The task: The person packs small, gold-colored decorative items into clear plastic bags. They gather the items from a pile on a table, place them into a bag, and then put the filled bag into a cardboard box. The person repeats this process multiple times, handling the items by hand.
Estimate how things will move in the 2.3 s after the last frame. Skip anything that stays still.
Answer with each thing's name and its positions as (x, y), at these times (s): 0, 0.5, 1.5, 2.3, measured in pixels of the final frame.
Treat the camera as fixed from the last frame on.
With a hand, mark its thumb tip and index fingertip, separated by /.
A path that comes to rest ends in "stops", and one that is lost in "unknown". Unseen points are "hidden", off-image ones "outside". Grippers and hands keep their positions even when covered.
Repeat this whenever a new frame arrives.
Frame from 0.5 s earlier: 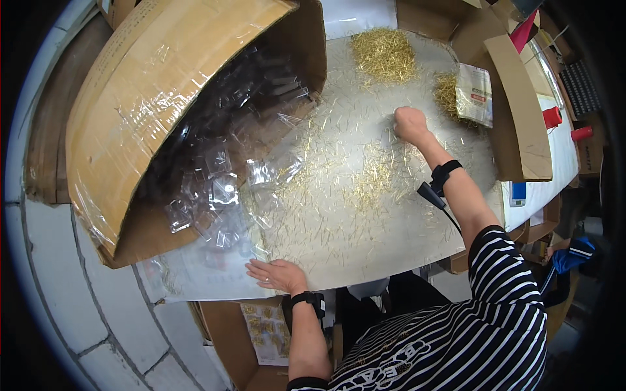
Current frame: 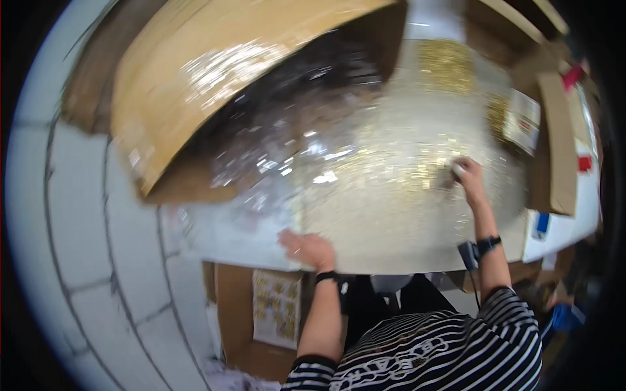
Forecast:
small gold pin: (454, 164) (255, 228) hidden hidden
left hand: (307, 237)/(285, 231) (328, 229)/(302, 227) (300, 228)/(281, 218) (263, 217)/(266, 219)
right hand: (453, 167)/(450, 164) (266, 231)/(261, 224) (499, 255)/(515, 237) (502, 222)/(516, 213)

